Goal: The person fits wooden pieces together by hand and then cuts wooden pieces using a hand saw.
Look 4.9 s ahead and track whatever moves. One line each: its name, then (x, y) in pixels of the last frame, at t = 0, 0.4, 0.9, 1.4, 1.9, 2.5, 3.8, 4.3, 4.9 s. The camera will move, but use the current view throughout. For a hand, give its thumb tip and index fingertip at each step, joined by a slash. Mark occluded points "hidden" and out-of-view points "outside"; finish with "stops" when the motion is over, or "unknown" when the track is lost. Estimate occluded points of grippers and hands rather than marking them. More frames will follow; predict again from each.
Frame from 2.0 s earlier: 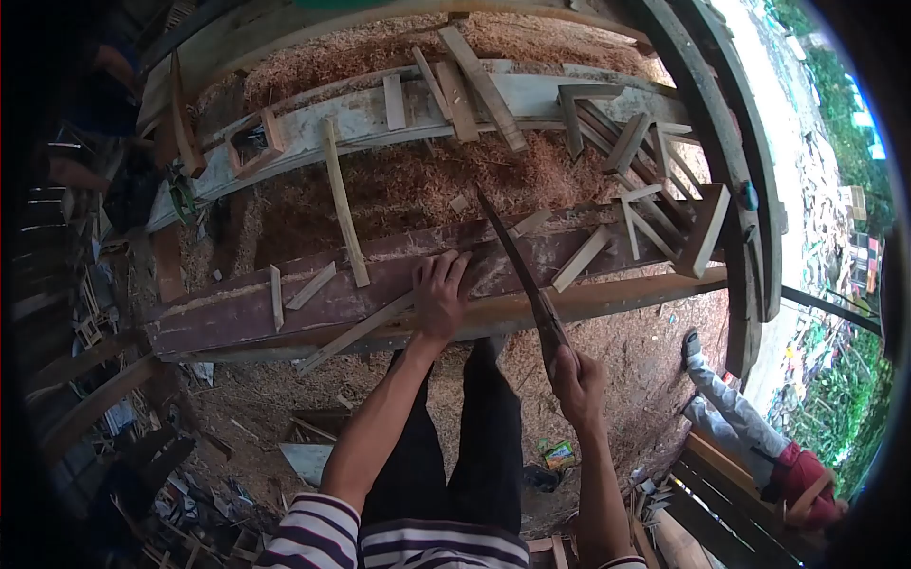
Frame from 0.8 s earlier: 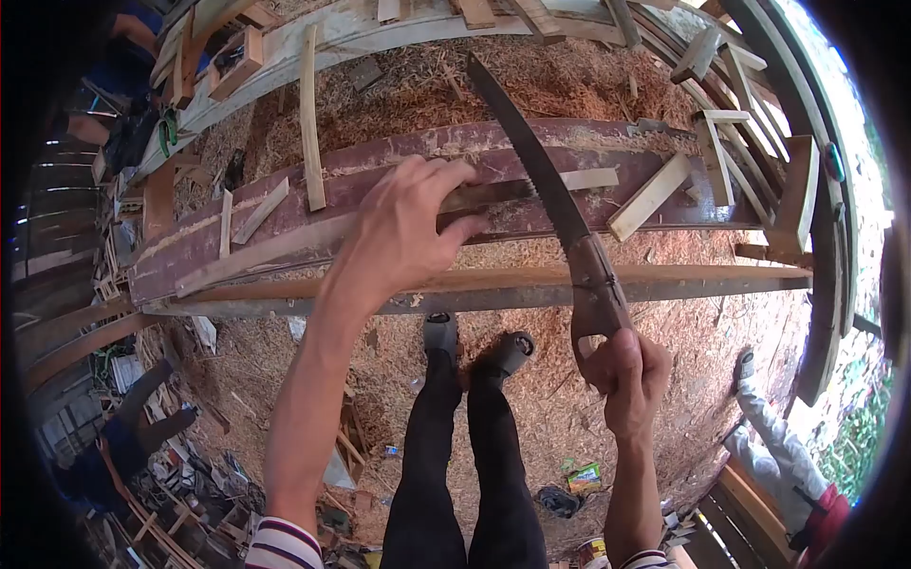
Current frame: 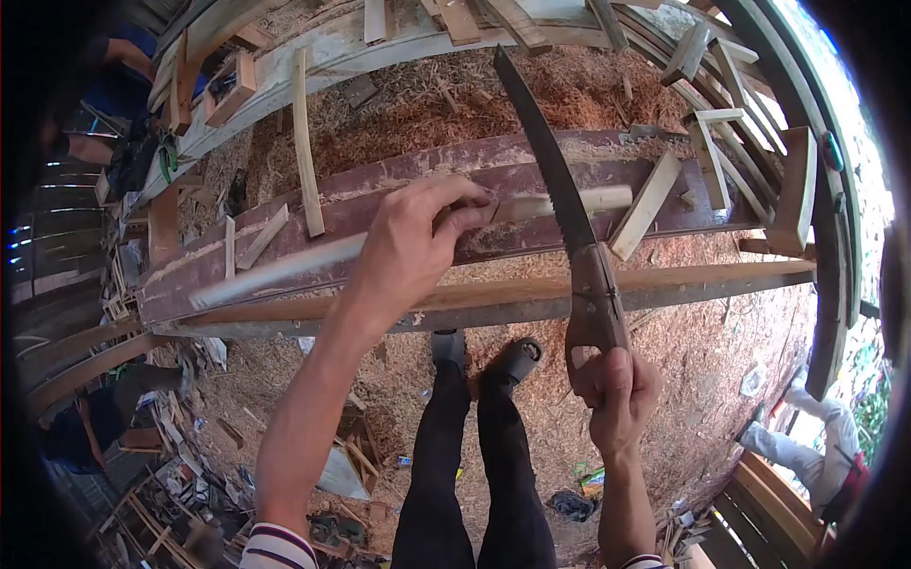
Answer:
hand saw with wooden handle: (578, 239) (543, 230) (521, 219) (525, 265) (527, 279) (525, 348) (519, 316) (524, 362) (521, 297)
long pale wooden strip: (356, 248) (502, 176) (517, 162) (516, 169) (524, 180) (528, 185) (531, 188) (530, 191) (531, 196)
left hand: (475, 212)/(480, 195) (474, 191)/(477, 183) (479, 202)/(482, 188) (479, 213)/(483, 197) (484, 224)/(487, 210) (482, 227)/(488, 205) (480, 229)/(483, 207) (486, 234)/(491, 214) (492, 231)/(490, 218)
right hand: (616, 349)/(599, 388) (577, 329)/(559, 362) (536, 303)/(529, 338) (530, 348)/(524, 364) (527, 359)/(527, 375) (512, 403)/(518, 415) (505, 396)/(504, 395) (511, 439)/(506, 446) (510, 377)/(505, 366)

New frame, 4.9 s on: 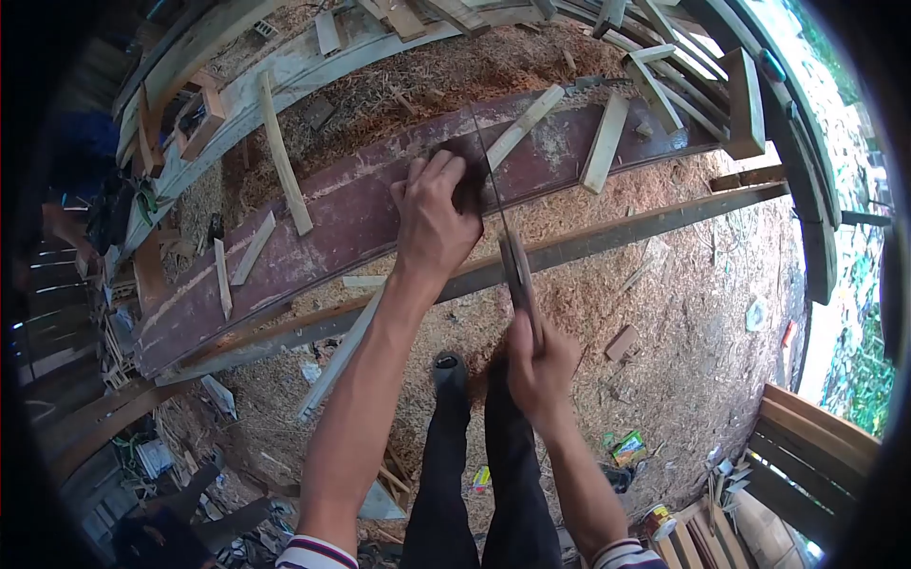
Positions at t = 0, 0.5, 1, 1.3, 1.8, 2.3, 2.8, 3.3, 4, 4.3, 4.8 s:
hand saw with wooden handle: (510, 245) (519, 285) (525, 280) (526, 289) (540, 252) (534, 262) (529, 243) (524, 232) (530, 242) (529, 235) (531, 202)
long pale wooden strip: (498, 151) (507, 150) (490, 136) (504, 143) (499, 130) (479, 129) (488, 114) (487, 112) (494, 110) (488, 108) (476, 124)
left hand: (469, 190)/(465, 179) (469, 202)/(467, 184) (467, 178)/(465, 167) (473, 181)/(468, 172) (478, 157)/(463, 145) (468, 154)/(461, 143) (462, 160)/(456, 140) (466, 157)/(456, 147) (468, 153)/(461, 141) (467, 145)/(459, 140) (469, 144)/(461, 134)
right hand: (518, 324)/(511, 317) (522, 350)/(518, 330) (543, 355)/(533, 357) (538, 369)/(533, 387) (558, 352)/(559, 380) (554, 353)/(539, 379) (548, 327)/(544, 345) (545, 316)/(545, 348) (557, 331)/(549, 359) (554, 327)/(551, 368) (561, 274)/(548, 315)

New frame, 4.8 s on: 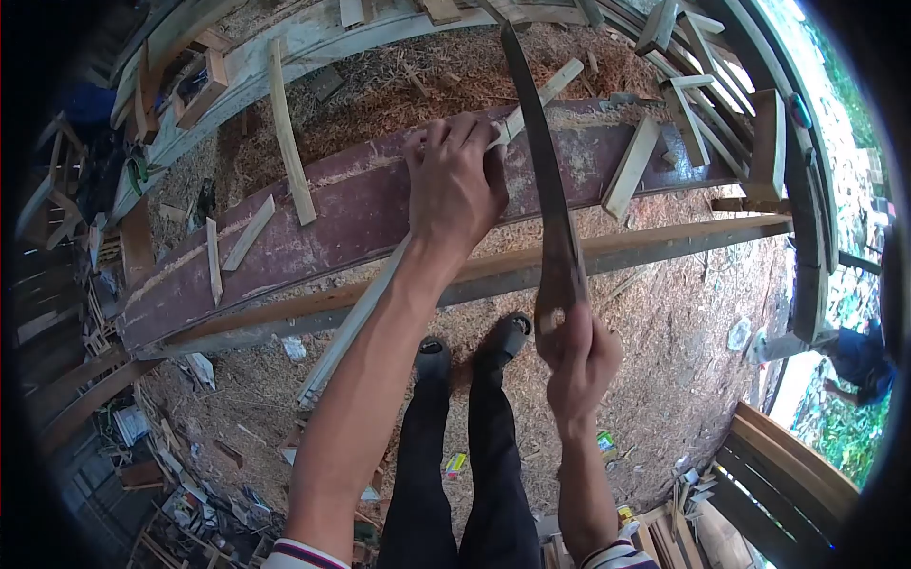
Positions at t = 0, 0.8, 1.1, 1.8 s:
hand saw with wooden handle: (557, 225) (560, 341) (548, 219) (520, 168)
long pale wooden strip: (507, 129) (504, 124) (505, 132) (523, 117)
right hand: (579, 305)/(557, 339) (575, 442)/(554, 463) (568, 306)/(549, 333) (532, 233)/(528, 273)

